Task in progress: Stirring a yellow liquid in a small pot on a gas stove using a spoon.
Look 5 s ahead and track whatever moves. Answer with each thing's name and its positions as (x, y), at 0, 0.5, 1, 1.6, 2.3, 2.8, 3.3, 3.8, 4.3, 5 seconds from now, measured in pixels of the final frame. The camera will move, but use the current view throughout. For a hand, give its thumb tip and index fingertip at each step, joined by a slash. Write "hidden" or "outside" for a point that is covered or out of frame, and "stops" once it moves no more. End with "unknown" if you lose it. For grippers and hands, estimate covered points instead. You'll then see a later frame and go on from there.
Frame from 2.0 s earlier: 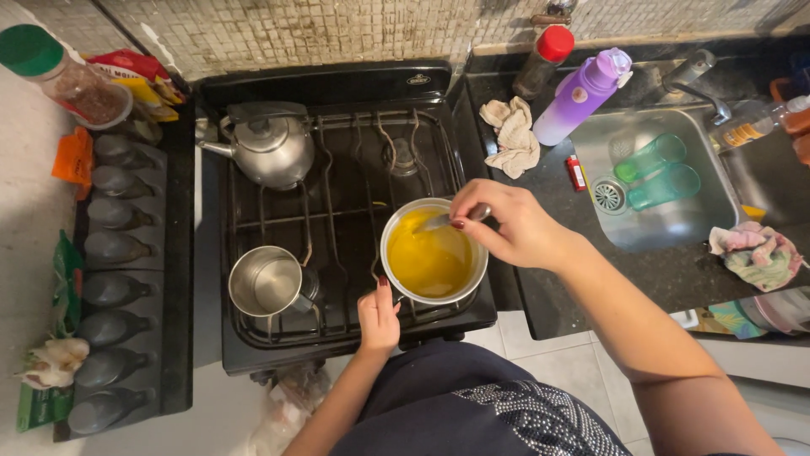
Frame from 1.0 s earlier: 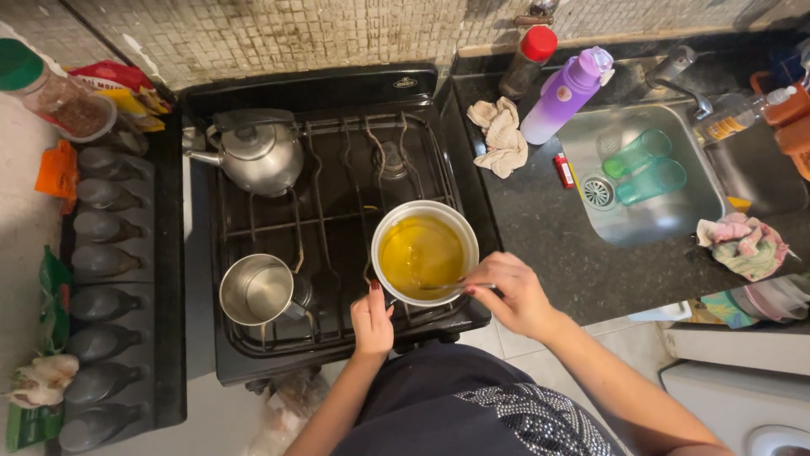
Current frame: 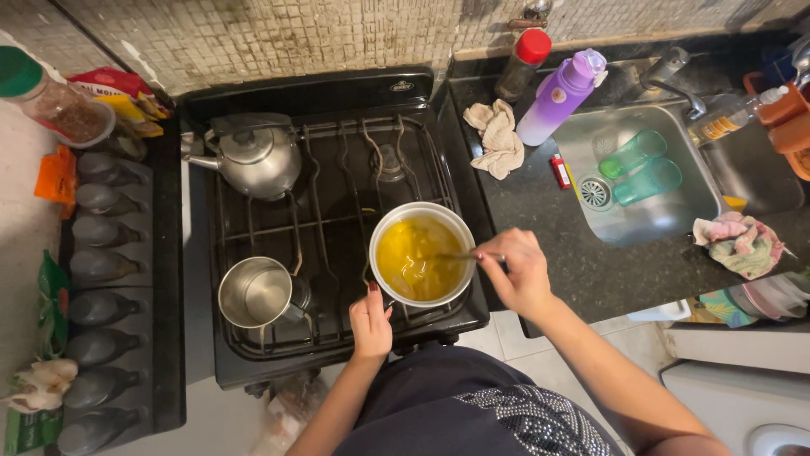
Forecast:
metal table knife: (461, 256) (445, 289) (456, 263) (454, 245) (458, 248) (453, 278) (456, 283) (466, 249) (459, 273) (454, 277)
right hand: (480, 257)/(480, 254) (460, 294)/(460, 292) (469, 267)/(466, 262) (471, 247)/(468, 244) (472, 253)/(469, 249) (464, 282)/(464, 278) (462, 287)/(462, 282) (482, 252)/(480, 249) (471, 278)/(470, 275) (463, 283)/(463, 278)

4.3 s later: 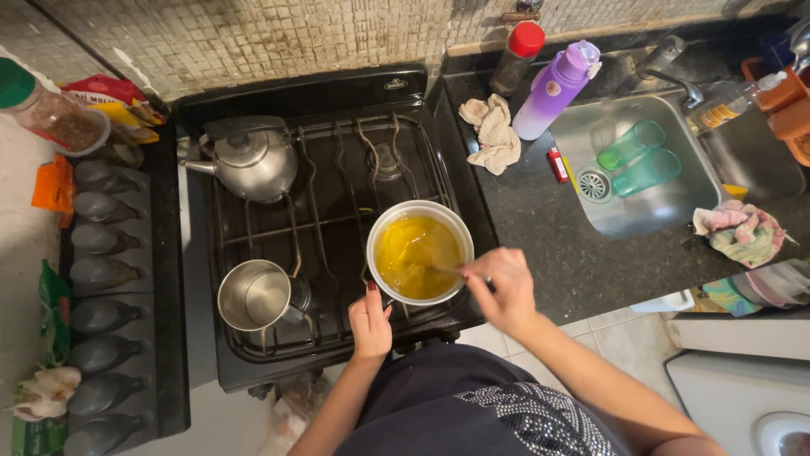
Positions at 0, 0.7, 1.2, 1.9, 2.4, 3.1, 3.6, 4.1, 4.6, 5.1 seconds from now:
metal table knife: (456, 271) (450, 275) (450, 282) (455, 273) (464, 246) (460, 247) (505, 243) (446, 260) (390, 250) (405, 252)
right hand: (468, 275)/(466, 273) (459, 281)/(460, 276) (455, 285)/(455, 282) (460, 276)/(459, 272) (476, 249)/(474, 245) (474, 252)/(473, 248) (536, 249)/(536, 242) (471, 261)/(456, 254) (396, 251)/(389, 246) (408, 254)/(402, 249)

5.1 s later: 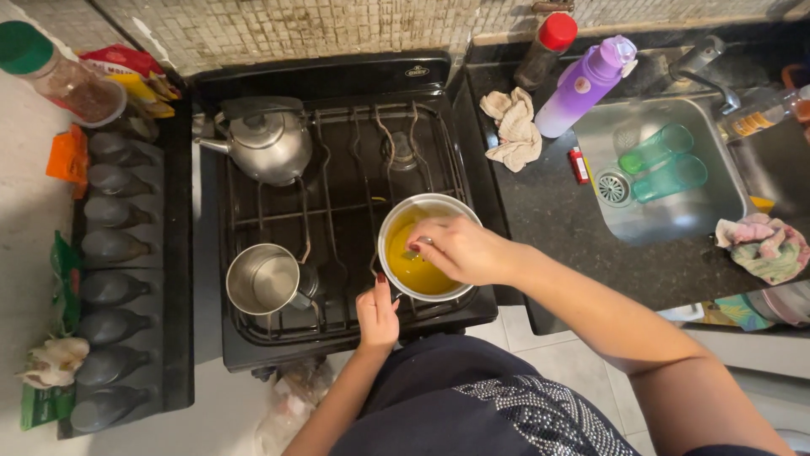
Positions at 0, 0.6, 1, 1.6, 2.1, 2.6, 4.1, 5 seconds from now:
metal table knife: (416, 247) (463, 218) (443, 230) (473, 248) (462, 242) (442, 238) (476, 237) (453, 229)
right hand: (420, 249)/(414, 244) (487, 212)/(475, 210) (447, 228)/(445, 222) (477, 251)/(483, 243) (476, 242)/(476, 238) (453, 236)/(448, 233) (492, 234)/(493, 234) (461, 228)/(460, 225)

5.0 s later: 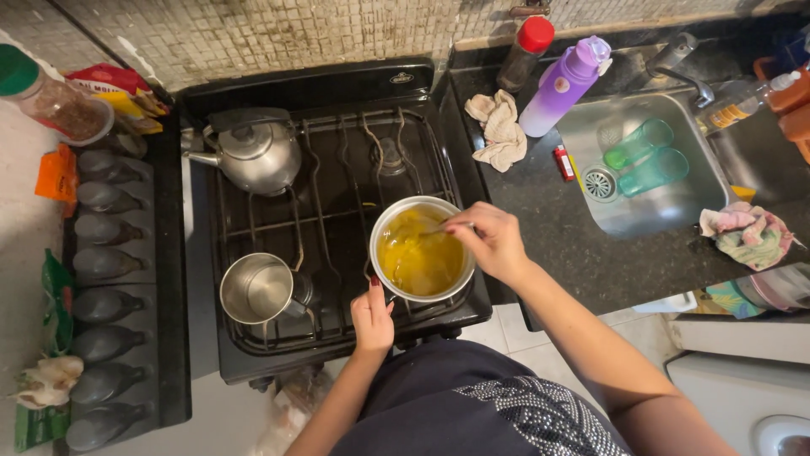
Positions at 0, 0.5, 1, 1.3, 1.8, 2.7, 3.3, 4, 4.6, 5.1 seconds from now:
metal table knife: (443, 229) (449, 276) (441, 232) (442, 273) (455, 226) (467, 251) (451, 227) (453, 222) (458, 234) (456, 257)
right hand: (451, 228)/(450, 224) (459, 269)/(463, 265) (451, 229)/(448, 226) (448, 273)/(448, 270) (460, 225)/(460, 222) (477, 250)/(477, 249) (468, 226)/(465, 221) (467, 219)/(464, 215) (475, 228)/(472, 222) (473, 245)/(471, 244)

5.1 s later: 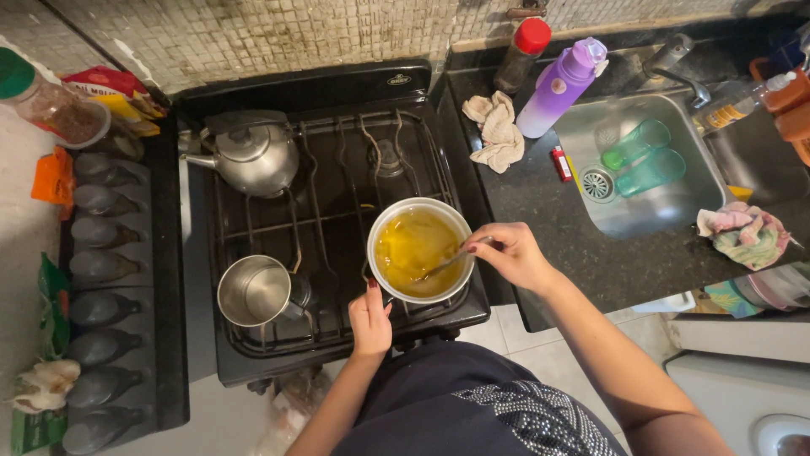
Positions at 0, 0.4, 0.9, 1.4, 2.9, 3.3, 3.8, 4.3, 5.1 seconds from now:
metal table knife: (453, 260) (456, 228) (457, 236) (454, 262) (465, 257) (447, 231) (453, 219) (462, 241) (456, 223)
right hand: (470, 247)/(467, 246) (472, 227)/(466, 224) (473, 231)/(468, 229) (475, 244)/(472, 244) (480, 239)/(478, 239) (460, 229)/(454, 226) (470, 211)/(465, 208) (474, 224)/(472, 223) (469, 214)/(466, 213)

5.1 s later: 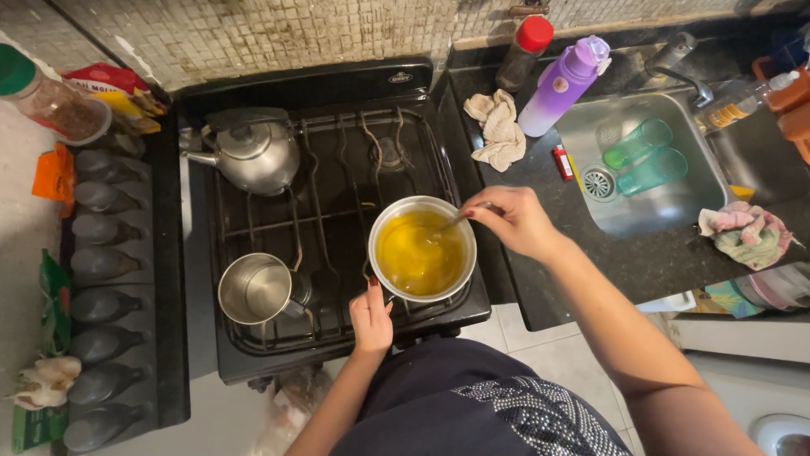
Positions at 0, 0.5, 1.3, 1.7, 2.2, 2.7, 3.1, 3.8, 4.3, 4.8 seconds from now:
metal table knife: (457, 220) (459, 250) (449, 281) (463, 237) (450, 267) (468, 225) (443, 236) (438, 239) (443, 257) (418, 246)
right hand: (470, 212)/(467, 210) (471, 231)/(468, 230) (458, 283)/(459, 278) (479, 239)/(477, 234) (469, 265)/(466, 260) (491, 227)/(489, 217) (462, 237)/(455, 229) (459, 233)/(456, 227) (480, 254)/(473, 253) (431, 250)/(427, 244)

